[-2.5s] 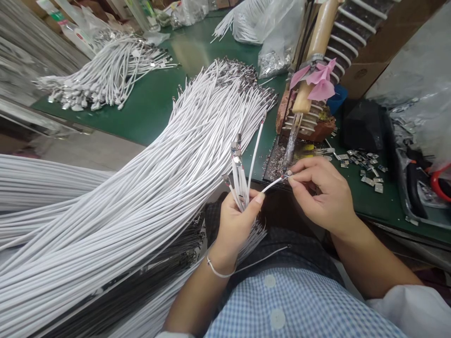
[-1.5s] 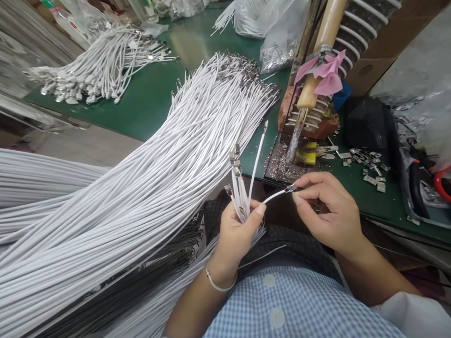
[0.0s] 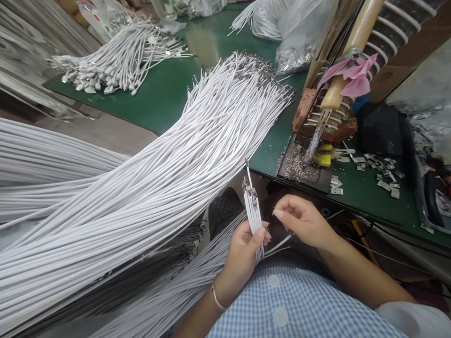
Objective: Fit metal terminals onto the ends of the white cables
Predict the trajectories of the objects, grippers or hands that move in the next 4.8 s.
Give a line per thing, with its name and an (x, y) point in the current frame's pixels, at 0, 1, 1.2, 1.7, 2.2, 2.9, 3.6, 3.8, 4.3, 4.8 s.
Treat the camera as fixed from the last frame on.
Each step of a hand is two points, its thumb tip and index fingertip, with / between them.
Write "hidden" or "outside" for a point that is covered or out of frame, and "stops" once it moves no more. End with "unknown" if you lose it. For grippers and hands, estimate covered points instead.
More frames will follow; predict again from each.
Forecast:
small bunch of white cables with metal terminals: (254, 214) (257, 218) (257, 219) (257, 221) (262, 222) (263, 221) (263, 220) (266, 222) (267, 223) (270, 226)
left hand: (265, 229)/(266, 225) (268, 233)/(268, 226) (267, 233)/(269, 227) (267, 234)/(270, 228) (268, 237)/(273, 235) (266, 234)/(274, 234) (266, 233)/(273, 234) (268, 235)/(276, 237) (267, 234)/(278, 239) (269, 237)/(283, 245)
right hand: (273, 213)/(278, 218) (269, 218)/(276, 226) (266, 220)/(273, 224) (265, 221)/(276, 223) (267, 204)/(271, 214) (262, 217)/(272, 222) (266, 214)/(269, 222) (267, 213)/(273, 218) (267, 212)/(270, 222) (265, 217)/(274, 219)

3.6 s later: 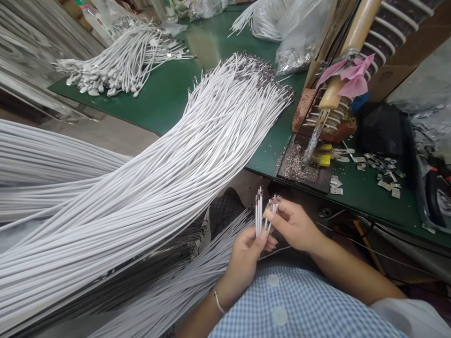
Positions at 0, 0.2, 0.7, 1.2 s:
small bunch of white cables with metal terminals: (262, 220) (265, 222) (266, 223) (269, 226)
left hand: (265, 233)/(273, 234) (267, 235)/(276, 237) (266, 234)/(278, 239) (268, 237)/(283, 245)

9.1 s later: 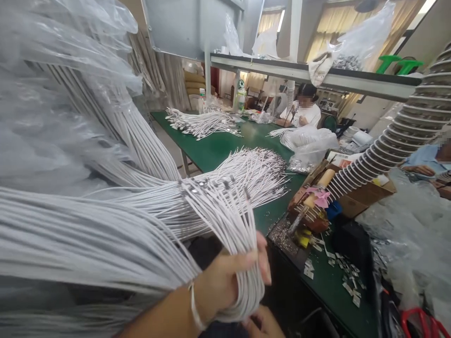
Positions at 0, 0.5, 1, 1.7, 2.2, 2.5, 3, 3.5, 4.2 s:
thick bundle of white cables with metal terminals: (236, 239) (218, 270) (229, 272) (233, 273) (234, 274) (235, 274) (235, 274) (234, 274) (233, 265)
left hand: (253, 256)/(260, 247) (239, 303)/(236, 319) (244, 306)/(241, 313) (246, 309)/(243, 315) (249, 309)/(246, 302) (250, 307)/(247, 301) (248, 308)/(246, 299) (247, 309)/(246, 300) (242, 289)/(238, 293)

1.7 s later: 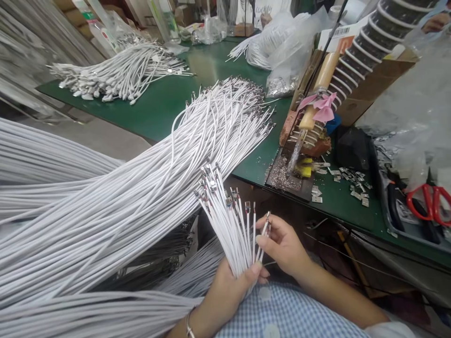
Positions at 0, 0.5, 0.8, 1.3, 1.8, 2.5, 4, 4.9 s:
left hand: (261, 263)/(260, 265) (263, 263)/(259, 254) (264, 262)/(260, 253) (262, 263)/(259, 251) (262, 262)/(259, 250) (250, 250)/(249, 250) (250, 252)/(250, 242) (253, 254)/(247, 242)
right hand: (258, 239)/(259, 235) (259, 236)/(258, 238) (259, 238)/(259, 239) (258, 235)/(260, 229) (257, 232)/(259, 238) (257, 241)/(265, 247) (246, 242)/(255, 244) (253, 234)/(254, 240)

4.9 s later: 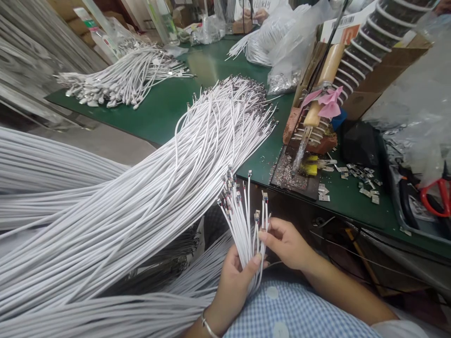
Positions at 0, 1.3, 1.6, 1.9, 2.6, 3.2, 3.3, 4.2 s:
left hand: (261, 254)/(254, 242) (263, 257)/(256, 249) (262, 257)/(256, 246) (261, 258)/(256, 240) (251, 251)/(251, 249) (257, 256)/(253, 250) (258, 257)/(255, 251) (252, 254)/(252, 250)
right hand: (260, 235)/(261, 240) (269, 218)/(266, 231) (258, 237)/(261, 236) (254, 243)/(262, 243) (272, 221)/(273, 202) (258, 228)/(265, 235) (258, 230)/(264, 236) (252, 231)/(256, 236)

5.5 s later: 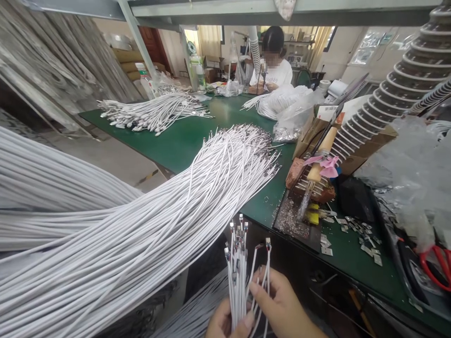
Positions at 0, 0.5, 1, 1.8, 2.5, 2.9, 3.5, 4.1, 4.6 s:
thick bundle of white cables with metal terminals: (239, 284) (238, 288) (240, 291) (232, 287) (233, 293) (242, 301) (244, 304) (248, 303) (245, 299)
right hand: (252, 285)/(255, 293) (252, 289)/(257, 294) (257, 289)/(260, 297) (262, 302)/(260, 314) (272, 290)/(271, 260) (262, 293)/(268, 304) (265, 290)/(262, 301) (265, 290)/(264, 299) (267, 292)/(274, 301)

